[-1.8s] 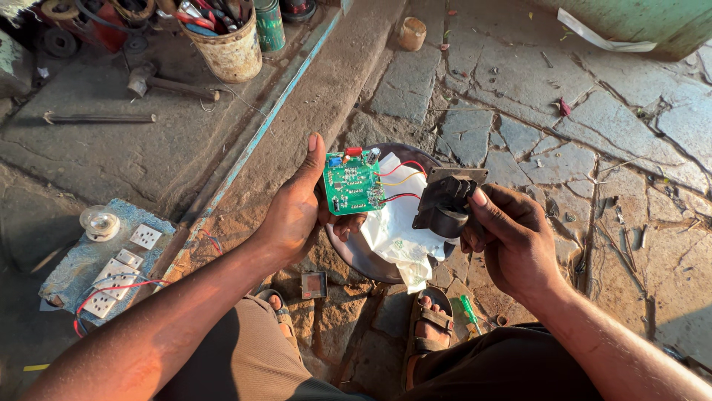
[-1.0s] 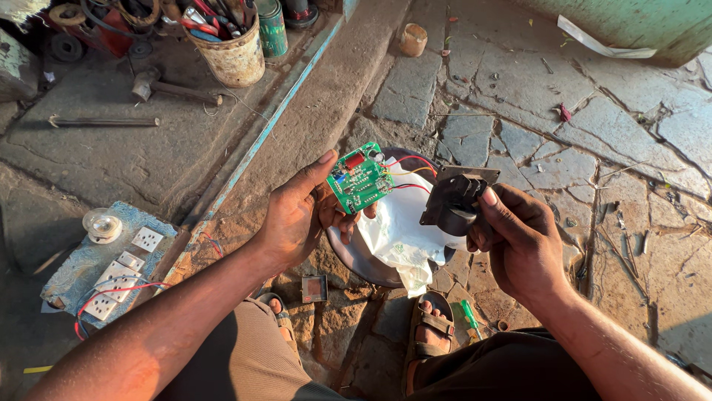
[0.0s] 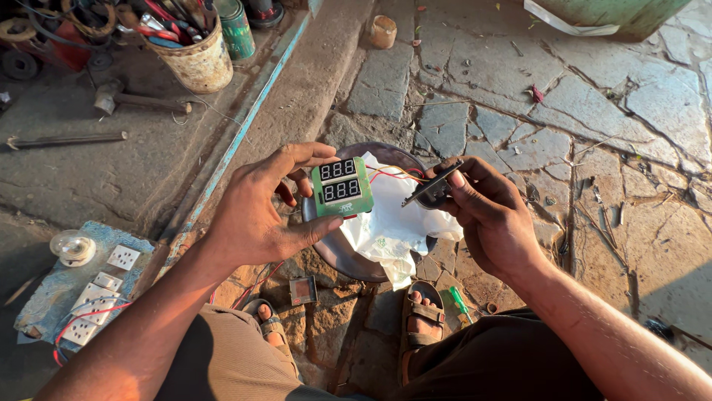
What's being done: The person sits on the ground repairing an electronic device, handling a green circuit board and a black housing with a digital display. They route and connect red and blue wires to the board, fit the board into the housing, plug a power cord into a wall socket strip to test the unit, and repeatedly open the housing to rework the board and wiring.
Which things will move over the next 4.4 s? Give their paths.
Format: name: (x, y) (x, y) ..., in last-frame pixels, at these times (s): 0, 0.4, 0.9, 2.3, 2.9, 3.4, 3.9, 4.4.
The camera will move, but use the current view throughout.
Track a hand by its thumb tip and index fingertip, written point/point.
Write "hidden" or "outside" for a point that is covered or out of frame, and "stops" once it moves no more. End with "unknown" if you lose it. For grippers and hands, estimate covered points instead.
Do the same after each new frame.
green circuit board with digital display: (342, 187) (349, 195) (361, 206) (344, 213) (343, 200) (341, 199) (352, 190) (359, 217)
black plastic housing: (435, 187) (436, 191) (423, 196) (415, 205) (407, 198) (413, 196) (412, 192) (404, 225)
left hand: (337, 226)/(330, 150) (340, 234)/(340, 160) (342, 244)/(343, 174) (330, 249)/(341, 178) (330, 225)/(337, 170) (322, 223)/(336, 172) (334, 203)/(349, 170) (347, 233)/(358, 205)
right hand: (459, 174)/(440, 179) (457, 174)/(437, 182) (441, 165)/(412, 169) (418, 236)/(406, 174) (409, 223)/(395, 173) (413, 222)/(398, 173) (411, 219)/(402, 170) (401, 250)/(400, 209)

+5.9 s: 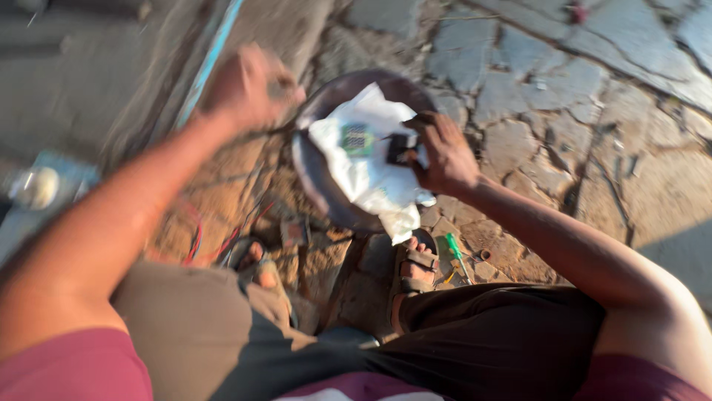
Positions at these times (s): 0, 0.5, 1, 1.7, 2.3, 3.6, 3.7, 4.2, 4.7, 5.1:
black plastic housing: (402, 149) (383, 171) stops
red and dark blue wire pair: (198, 239) (198, 239) (105, 340) (89, 339) (218, 256) (261, 242) (222, 326) (287, 310) (270, 376) (274, 366)
left hand: (301, 96)/(285, 84) (199, 269)/(192, 288) (229, 230)/(201, 243) (204, 227)/(202, 232) (76, 163)/(96, 164) unknown
right hand: (409, 160)/(408, 125) (314, 272)/(305, 256) (255, 254)/(258, 226) (263, 222)/(259, 212) (261, 176)/(260, 160) (542, 110)/(525, 104) (538, 103)/(521, 87) (455, 144)/(448, 128) (500, 210)/(495, 215) (486, 211)/(472, 227)

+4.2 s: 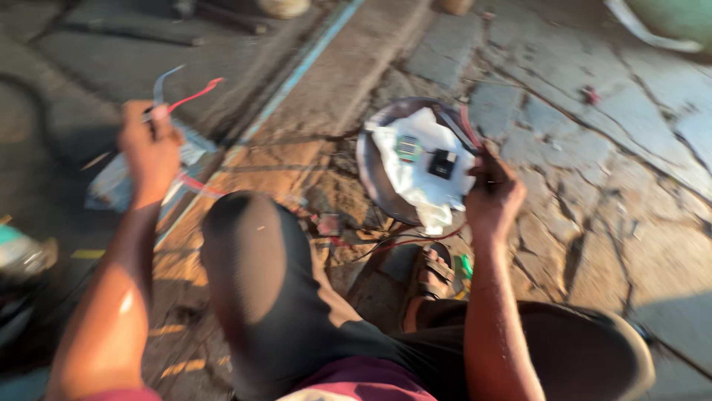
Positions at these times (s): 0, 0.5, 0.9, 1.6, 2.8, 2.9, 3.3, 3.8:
red and dark blue wire pair: (356, 245) (350, 287) (354, 284) (352, 288) (349, 284) (347, 282) (349, 281) (320, 241)
left hand: (159, 110)/(160, 117) (152, 151)/(146, 152) (160, 167)/(156, 169) (170, 175)/(171, 177) (189, 185)/(185, 186) (188, 187)/(184, 187) (192, 181)/(184, 179) (192, 161)/(172, 158)
right hand: (493, 159)/(489, 146) (525, 212)/(520, 218) (515, 208)/(501, 222) (524, 213)/(515, 221) (536, 225)/(524, 246) (541, 228)/(529, 249) (546, 227)/(539, 235) (501, 193)/(495, 197)

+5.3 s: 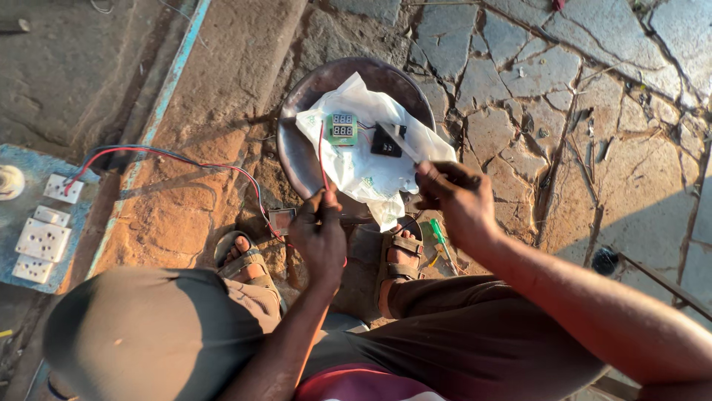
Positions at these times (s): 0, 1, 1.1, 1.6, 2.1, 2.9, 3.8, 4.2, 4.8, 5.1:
left hand: (331, 193)/(335, 187) (350, 184)/(349, 185) (349, 182)/(348, 183) (378, 187)/(373, 191) (379, 194)/(372, 209) (380, 192)/(376, 193) (379, 193)/(377, 200) stops
right hand: (422, 170)/(418, 177) (421, 169)/(424, 180) (423, 168)/(427, 178) (419, 165)/(423, 177) (412, 170)/(420, 184) (408, 170)/(413, 182) stops

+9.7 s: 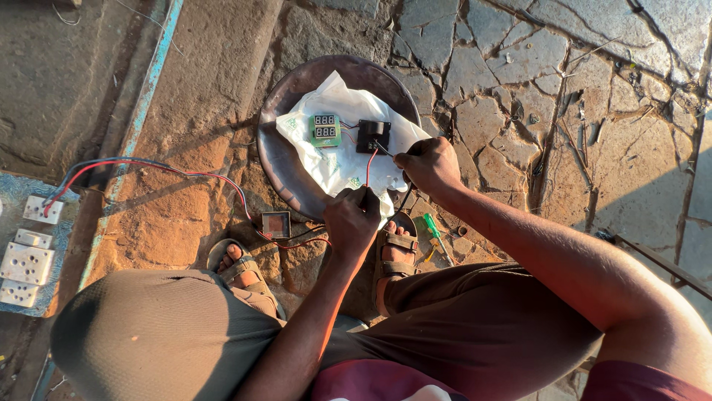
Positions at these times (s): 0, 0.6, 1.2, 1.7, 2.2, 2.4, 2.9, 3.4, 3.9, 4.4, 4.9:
red and dark blue wire pair: (247, 214) (245, 214) (246, 214) (246, 214) (246, 214) (245, 214) (245, 214) (240, 225) (265, 231) (269, 231) (173, 196)
left hand: (370, 189)/(368, 201) (370, 192)/(369, 202) (373, 192)/(371, 206) (372, 192)/(370, 206) (370, 193)/(368, 206) (369, 192)/(368, 203) (367, 187)/(368, 183) (367, 191)/(370, 181) (107, 299)/(125, 298) (80, 147)/(106, 150) (57, 155)/(86, 165)
right hand: (397, 158)/(404, 171) (391, 162)/(399, 175) (393, 163)/(400, 176) (392, 163)/(399, 175) (391, 165)/(398, 176) (391, 164)/(399, 176) (375, 157)/(382, 170) (371, 170)/(376, 170) (376, 157)/(380, 156) (379, 161)/(382, 157) (341, 164)/(342, 165)

